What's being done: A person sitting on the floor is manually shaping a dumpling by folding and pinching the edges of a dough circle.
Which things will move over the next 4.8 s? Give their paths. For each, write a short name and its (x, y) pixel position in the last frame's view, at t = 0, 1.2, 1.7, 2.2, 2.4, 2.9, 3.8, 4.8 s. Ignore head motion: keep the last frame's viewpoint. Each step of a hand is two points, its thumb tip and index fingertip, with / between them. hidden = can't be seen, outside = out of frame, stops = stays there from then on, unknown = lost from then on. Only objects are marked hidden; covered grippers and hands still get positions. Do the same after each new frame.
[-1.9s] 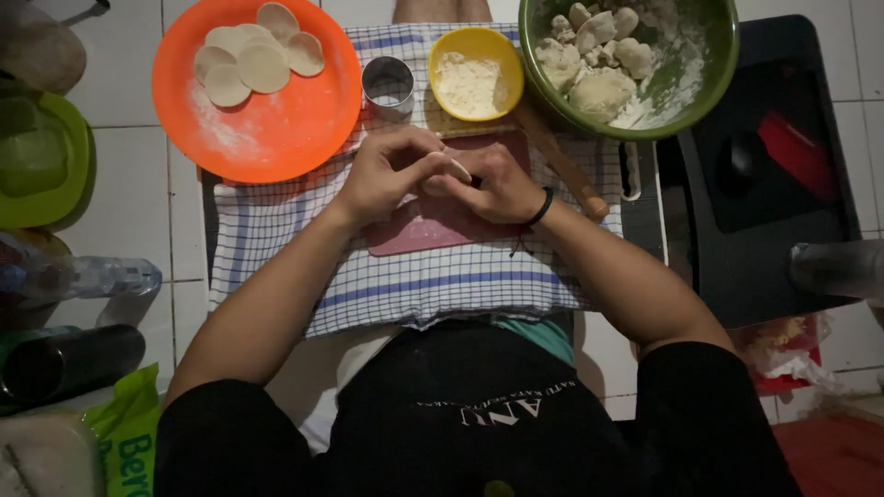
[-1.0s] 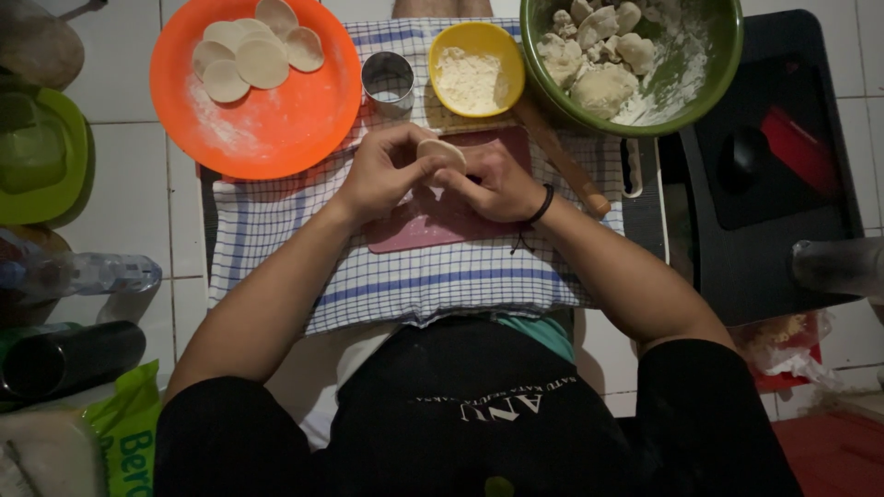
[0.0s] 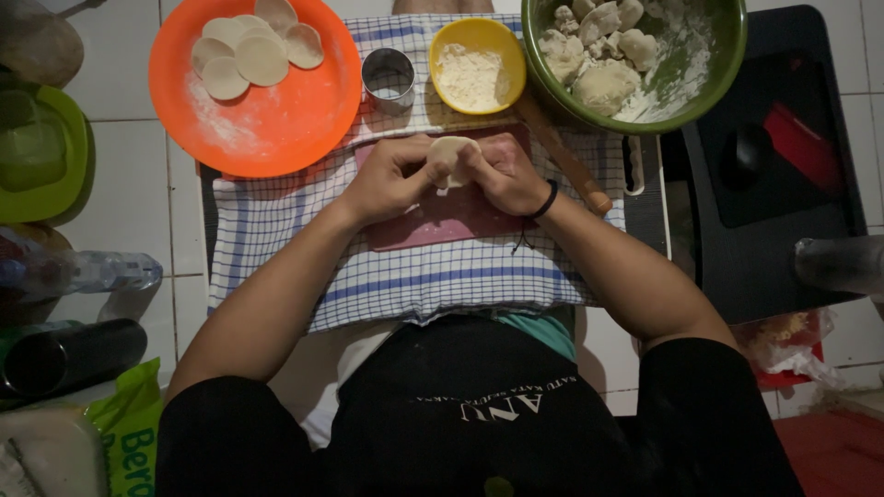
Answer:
round dough wrapper: (452, 159) (451, 171) (446, 170) (442, 160) (441, 155) (442, 156) (435, 149) (434, 150)
left hand: (447, 166)/(435, 188) (444, 149)/(444, 165) (443, 143)/(446, 153) (446, 146)/(441, 149) (430, 130)/(431, 140) (439, 143)/(436, 150) (446, 149)/(441, 144) (446, 155)/(437, 153)
right hand: (465, 143)/(481, 187) (456, 150)/(482, 185) (447, 153)/(468, 184) (436, 168)/(459, 189) (431, 176)/(458, 193) (434, 177)/(447, 188) (438, 171)/(448, 184) (433, 175)/(435, 177)

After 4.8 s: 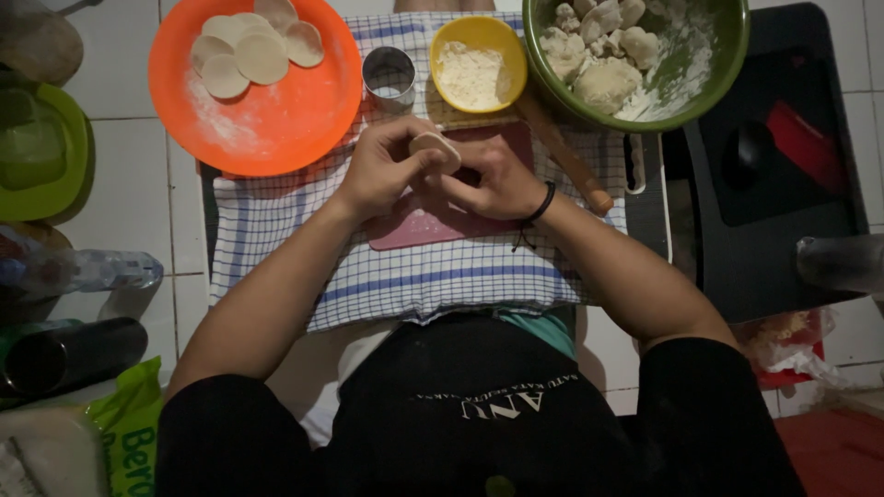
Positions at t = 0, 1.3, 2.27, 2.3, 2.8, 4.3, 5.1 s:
round dough wrapper: (435, 152) (446, 149) (448, 142) (449, 142) (453, 150) (444, 177) (444, 171)
left hand: (447, 157)/(438, 155) (442, 143)/(440, 147) (440, 147)/(436, 164) (437, 143)/(436, 163) (442, 142)/(444, 162) (444, 142)/(446, 147) (448, 148)/(445, 138)
right hand: (434, 177)/(436, 179) (441, 173)/(448, 189) (453, 158)/(478, 189) (452, 157)/(479, 188) (458, 153)/(480, 188) (447, 155)/(463, 190) (440, 168)/(455, 186)

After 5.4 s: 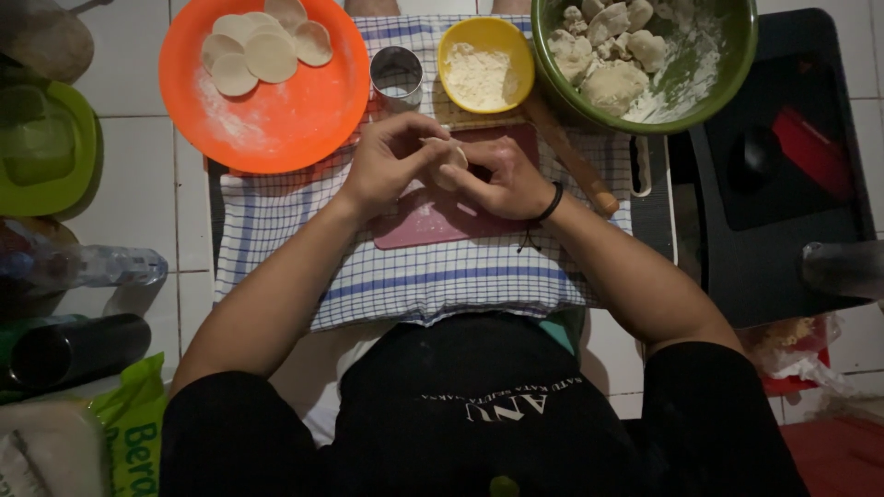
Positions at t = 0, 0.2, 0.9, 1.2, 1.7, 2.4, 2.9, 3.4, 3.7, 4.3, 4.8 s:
left hand: (455, 146)/(453, 134) (456, 156)/(451, 146) (455, 156)/(447, 153) (450, 149)/(447, 141) (451, 159)/(438, 161) (442, 137)/(446, 139) (455, 162)/(448, 159) (460, 164)/(447, 154) (458, 162)/(440, 164) (455, 161)/(445, 163) (460, 174)/(448, 170)
right hand: (445, 169)/(461, 186) (443, 171)/(460, 187) (441, 172)/(459, 187) (443, 170)/(454, 186) (442, 177)/(451, 186) (438, 176)/(453, 191) (439, 178)/(443, 185) (448, 177)/(450, 183) (441, 177)/(448, 182) (441, 178)/(450, 183) (439, 186)/(448, 193)

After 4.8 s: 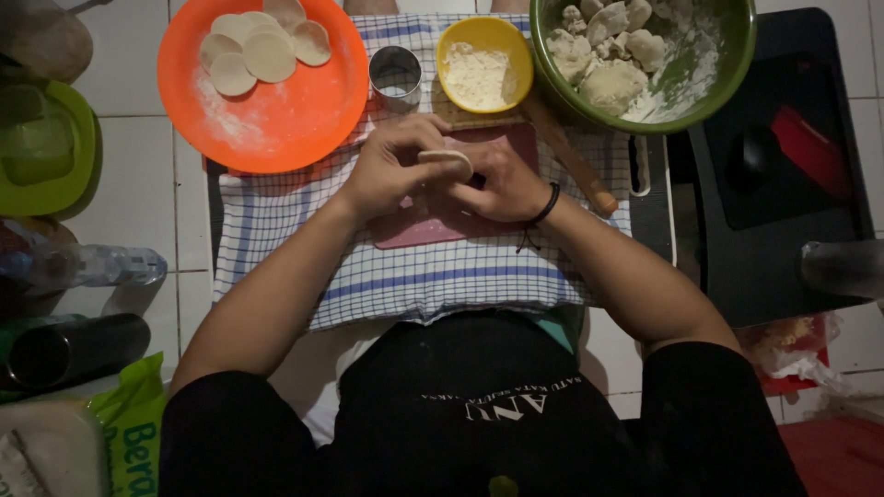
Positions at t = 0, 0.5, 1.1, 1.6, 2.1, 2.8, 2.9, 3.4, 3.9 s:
round dough wrapper: (446, 163) (446, 160) (446, 159) (449, 157) (451, 162) (450, 154) (447, 149) (450, 149) (446, 140)
left hand: (459, 172)/(447, 167) (455, 166)/(442, 162) (451, 160)/(444, 153) (452, 157)/(449, 150) (454, 154)/(452, 149) (450, 148)/(444, 154) (448, 143)/(442, 149) (452, 147)/(443, 157) (443, 136)/(437, 144)
right hand: (437, 184)/(447, 190) (443, 181)/(449, 190) (442, 177)/(442, 183) (440, 177)/(446, 187) (442, 172)/(457, 193) (443, 167)/(457, 180) (440, 171)/(455, 180) (445, 165)/(458, 179) (450, 163)/(464, 178)

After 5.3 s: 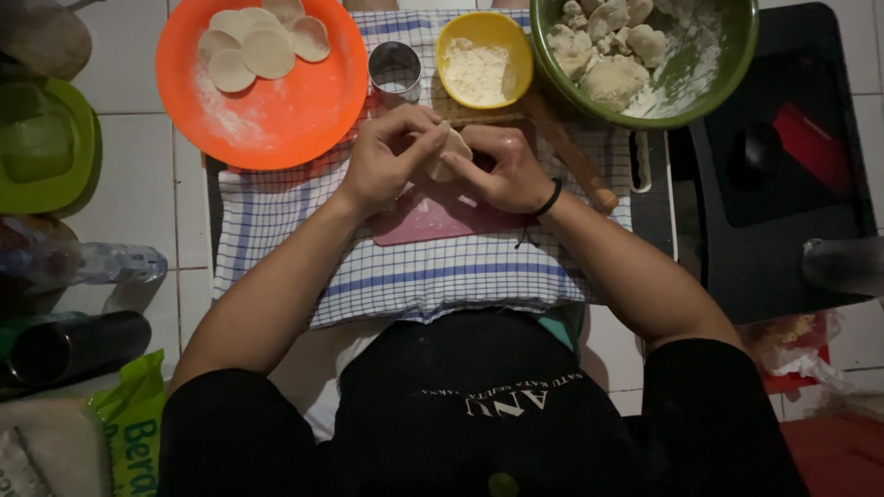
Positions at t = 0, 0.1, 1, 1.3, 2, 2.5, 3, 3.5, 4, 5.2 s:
round dough wrapper: (447, 152) (447, 148) (452, 128) (451, 132) stops
left hand: (447, 137)/(443, 143) (440, 129)/(440, 142) (454, 143)/(445, 108) (451, 142)/(446, 111) (449, 142)/(451, 109) (447, 147)/(438, 96) (451, 147)/(443, 119) (434, 121)/(432, 114) (456, 144)/(452, 111) (447, 139)/(446, 133)
right hand: (444, 153)/(460, 167) (446, 152)/(459, 163) (449, 150)/(448, 114) (447, 149)/(443, 113) (449, 148)/(449, 109) (455, 152)/(454, 123) (451, 150)/(448, 133) (450, 156)/(442, 125) (454, 136)/(450, 123) (447, 141)/(447, 133)

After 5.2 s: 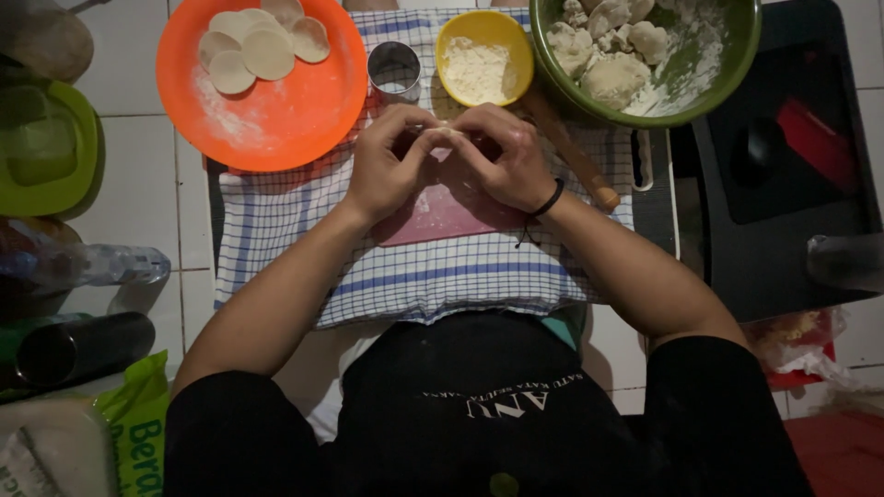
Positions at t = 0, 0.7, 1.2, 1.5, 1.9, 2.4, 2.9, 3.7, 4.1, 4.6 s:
round dough wrapper: (445, 128) (445, 133) (443, 133) (443, 140) (442, 134) (451, 144) (446, 130) (460, 150) (459, 154) (459, 158)
left hand: (445, 134)/(444, 129) (447, 136)/(441, 134) (451, 136)/(447, 120) (450, 144)/(443, 135) (443, 131)/(440, 125) (446, 140)/(442, 142) (436, 124)/(439, 110) (445, 140)/(447, 134) (442, 139)/(440, 146) (450, 148)/(443, 153)
right hand: (445, 137)/(445, 129) (449, 138)/(447, 132) (459, 136)/(452, 133) (457, 142)/(454, 135) (440, 148)/(441, 128) (447, 152)/(463, 172) (456, 136)/(468, 161) (442, 155)/(464, 174) (439, 163)/(465, 175) (440, 166)/(465, 182)

